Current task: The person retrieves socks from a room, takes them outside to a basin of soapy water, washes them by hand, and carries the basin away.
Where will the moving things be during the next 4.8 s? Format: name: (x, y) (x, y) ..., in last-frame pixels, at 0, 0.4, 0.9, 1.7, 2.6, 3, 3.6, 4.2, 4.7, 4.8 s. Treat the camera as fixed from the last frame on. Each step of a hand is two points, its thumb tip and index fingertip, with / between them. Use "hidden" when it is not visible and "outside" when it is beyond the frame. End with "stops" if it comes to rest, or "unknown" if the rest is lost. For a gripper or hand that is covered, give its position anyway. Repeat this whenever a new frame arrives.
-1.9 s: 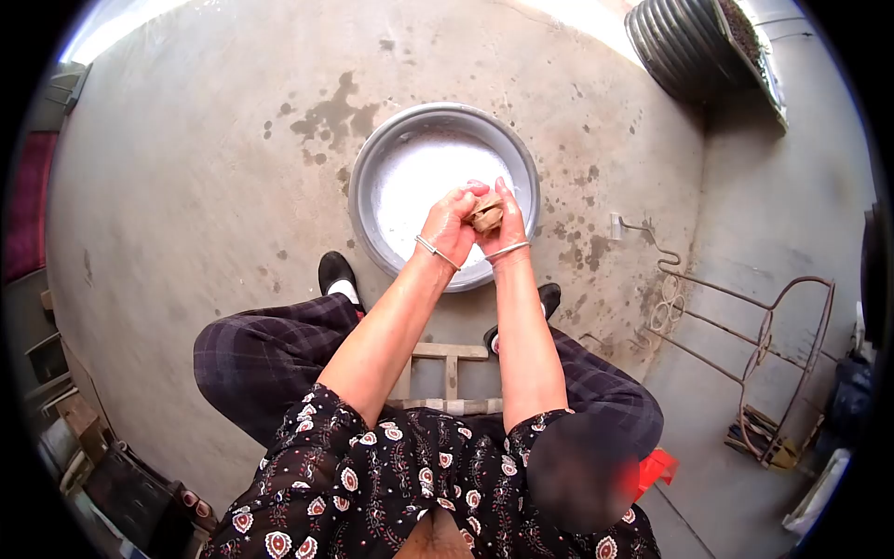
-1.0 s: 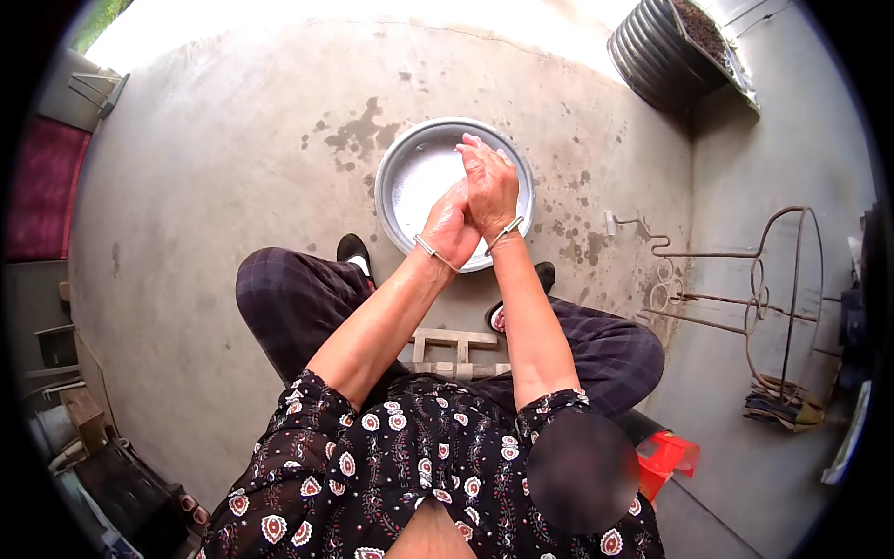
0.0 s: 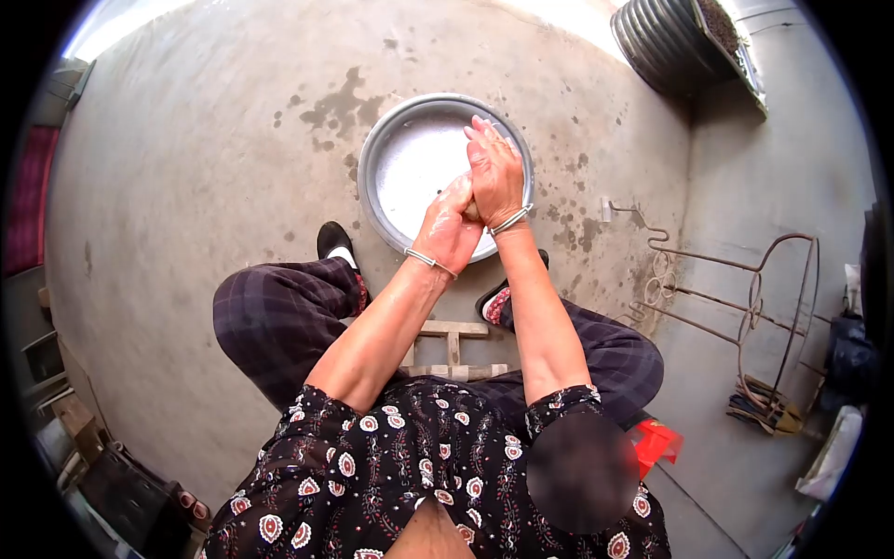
tan nylon socks: (474, 211) hidden hidden (448, 184) (477, 200) (492, 190) (459, 191) (426, 174) (430, 153) (431, 147)
left hand: (463, 179)/(480, 168) (443, 167)/(468, 150) (458, 174)/(483, 165) (438, 166)/(468, 150) (396, 159)/(432, 163) (363, 149)/(395, 148) (440, 177)/(438, 170) (394, 182)/(391, 179) stops
right hand: (460, 158)/(456, 142) (438, 181)/(436, 154) (468, 152)/(465, 131) (434, 180)/(430, 152) (470, 160)/(454, 177) (490, 151)/(477, 179) (462, 161)/(457, 168) (445, 180)/(455, 162) (436, 158)/(443, 134) (430, 162)/(436, 139)

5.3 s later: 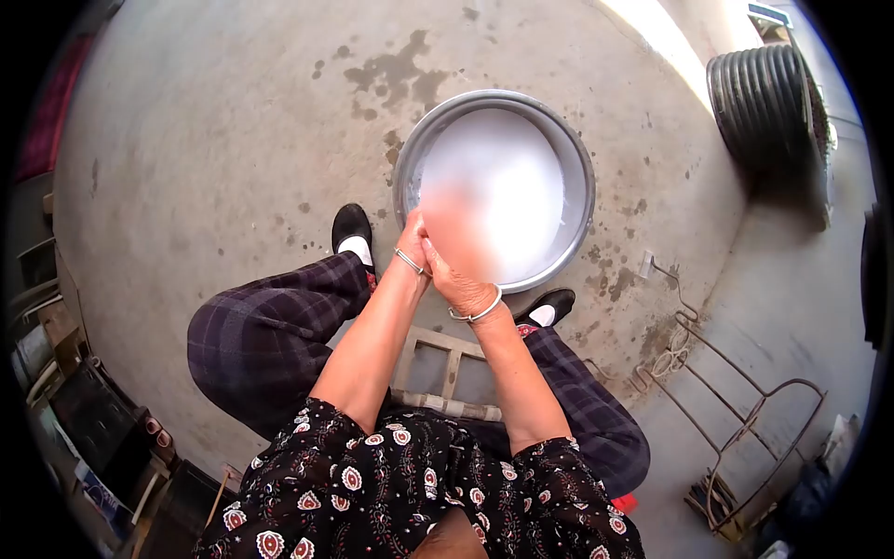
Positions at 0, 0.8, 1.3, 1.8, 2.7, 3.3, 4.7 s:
tan nylon socks: (474, 175) (449, 220) (468, 254) (475, 251) (489, 245) hidden hidden
left hand: (447, 200)/(459, 197) (423, 207)/(418, 208) (477, 214)/(486, 206) (498, 224)/(520, 213) (495, 220)/(519, 209) (495, 217)/(523, 208) (516, 235)/(537, 220)
right hand: (445, 230)/(439, 222) (451, 225)/(453, 220) (453, 251)/(471, 248) (516, 202)/(526, 206) (494, 218)/(504, 228) (495, 217)/(506, 227) (511, 218)/(513, 197)

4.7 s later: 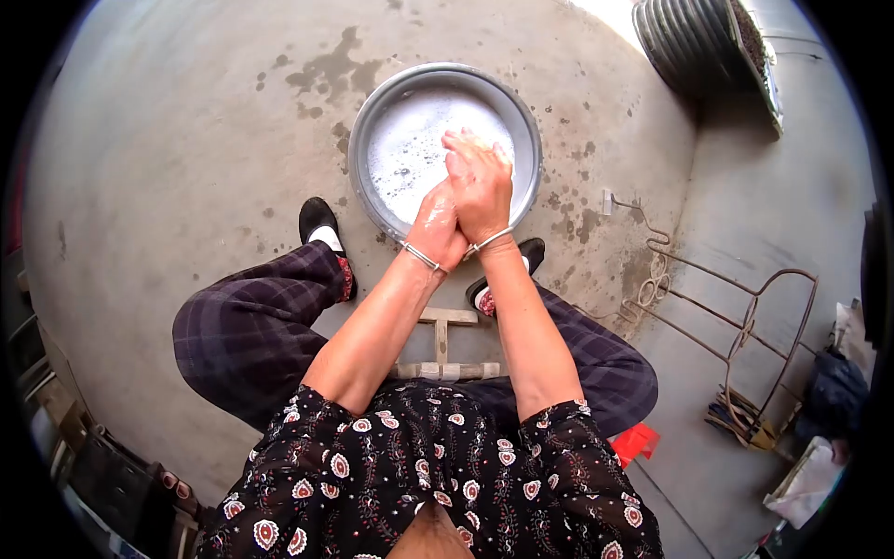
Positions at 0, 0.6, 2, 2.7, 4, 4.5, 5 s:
tan nylon socks: hidden (454, 181) hidden hidden (459, 190) (475, 189) (492, 189)
left hand: (466, 171)/(483, 156) (448, 160)/(474, 146) (469, 165)/(488, 148) (474, 164)/(497, 155) (414, 150)/(452, 160) (458, 165)/(480, 177) (487, 178)/(495, 187)
right hand: (458, 157)/(458, 142) (440, 153)/(451, 133) (476, 147)/(472, 123) (477, 145)/(477, 120) (476, 152)/(455, 168) (512, 148)/(495, 176) (512, 158)/(487, 152)

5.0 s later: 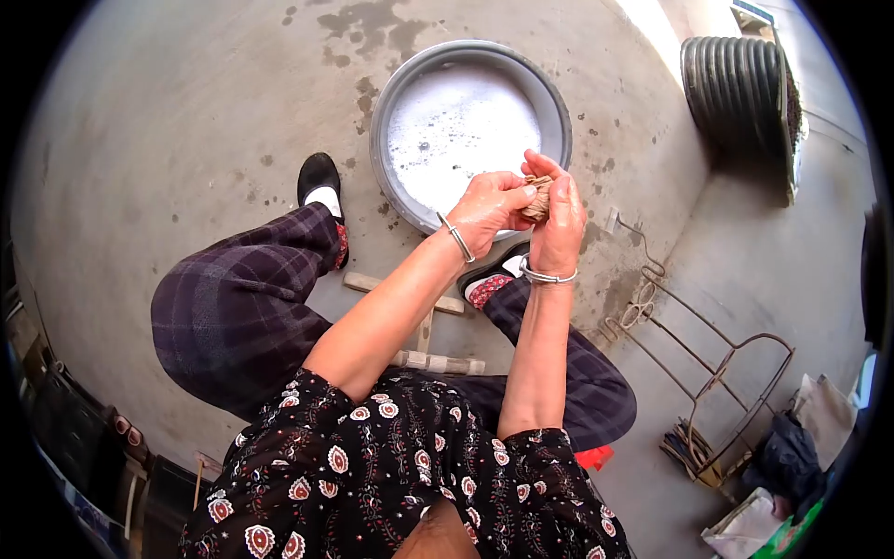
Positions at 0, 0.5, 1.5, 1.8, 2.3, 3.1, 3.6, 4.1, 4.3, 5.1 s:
tan nylon socks: (536, 198) (538, 193) (533, 181) (554, 195) (619, 307) (602, 344) (623, 343) (634, 331) (641, 325) (644, 322)
left hand: (534, 185)/(537, 195) (512, 159)/(525, 158) (489, 143)/(497, 140) (491, 138)/(505, 138) (627, 304)/(633, 277) (596, 347)/(600, 324) (582, 361)/(582, 350) (594, 334)/(582, 333) (592, 319)/(582, 320) (582, 299)/(590, 296)
right hand: (569, 175)/(541, 158) (597, 192)/(578, 172) (563, 203)/(572, 202) (604, 245)/(616, 246) (636, 321)/(633, 301) (650, 320)/(642, 307) (689, 320)/(686, 311) (703, 323)/(698, 308) stops

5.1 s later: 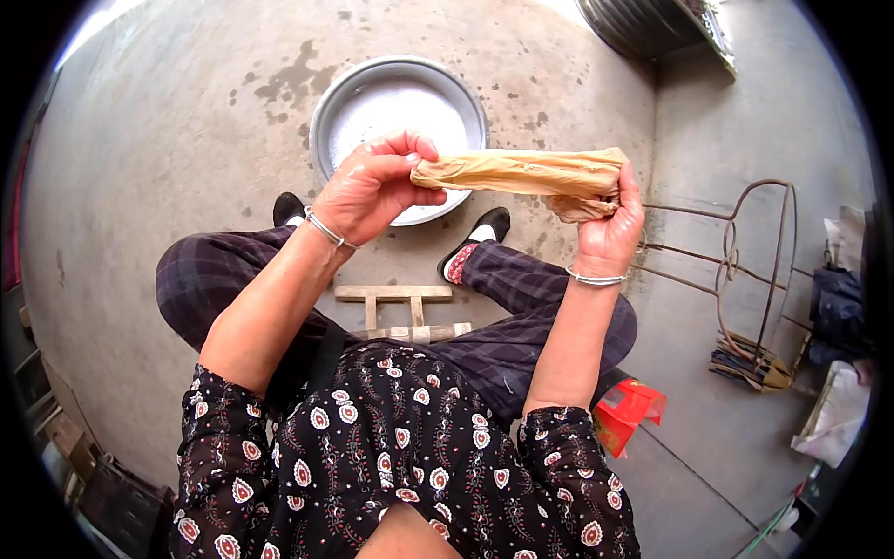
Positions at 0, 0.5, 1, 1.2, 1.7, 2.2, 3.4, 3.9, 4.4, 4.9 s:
tan nylon socks: (531, 173) (527, 162) (508, 150) (492, 138) (467, 138) (447, 201) (453, 217) (456, 216) (453, 219) (454, 196)
left hand: (419, 157)/(427, 154) (420, 169)/(427, 135) (402, 151)/(418, 107) (393, 134)/(399, 103) (353, 97)/(362, 98) (420, 140)/(429, 146) (436, 181)/(456, 164) (438, 166)/(452, 164) (437, 166)/(434, 175) (424, 152)/(428, 155)
right hand: (631, 168)/(619, 158) (620, 165)/(614, 155) (587, 171)/(587, 148) (569, 179)/(575, 140) (562, 154)/(556, 162) (480, 174)/(469, 158) (477, 189)/(466, 184) (493, 183)/(485, 184) (488, 192)/(486, 192) (510, 161)/(479, 155)

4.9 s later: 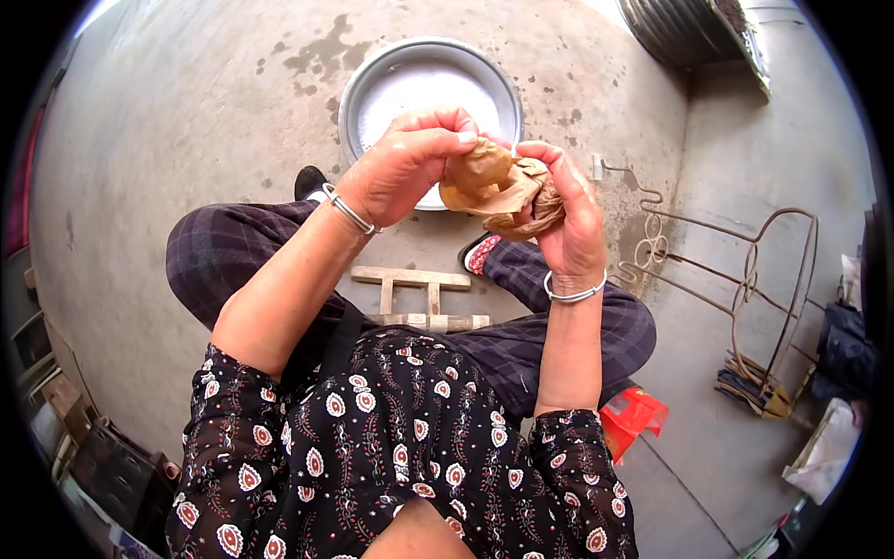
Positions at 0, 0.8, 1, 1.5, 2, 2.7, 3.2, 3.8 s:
tan nylon socks: (501, 189) (504, 182) (495, 178) (509, 178) (534, 199) (553, 184) (532, 189) (498, 202)
left hand: (476, 139)/(480, 142) (498, 183)/(501, 157) (495, 189)/(497, 174) (504, 183)/(495, 174) (468, 212)/(478, 220) (464, 203)/(467, 200) (511, 197)/(516, 170) (495, 187)/(495, 177)
right hand: (563, 159)/(528, 149) (552, 170)/(542, 130) (550, 160)/(542, 139) (588, 160)/(594, 160) (620, 170)/(618, 157) (661, 176)/(653, 150) (562, 200)/(556, 143) (541, 180)/(545, 150)

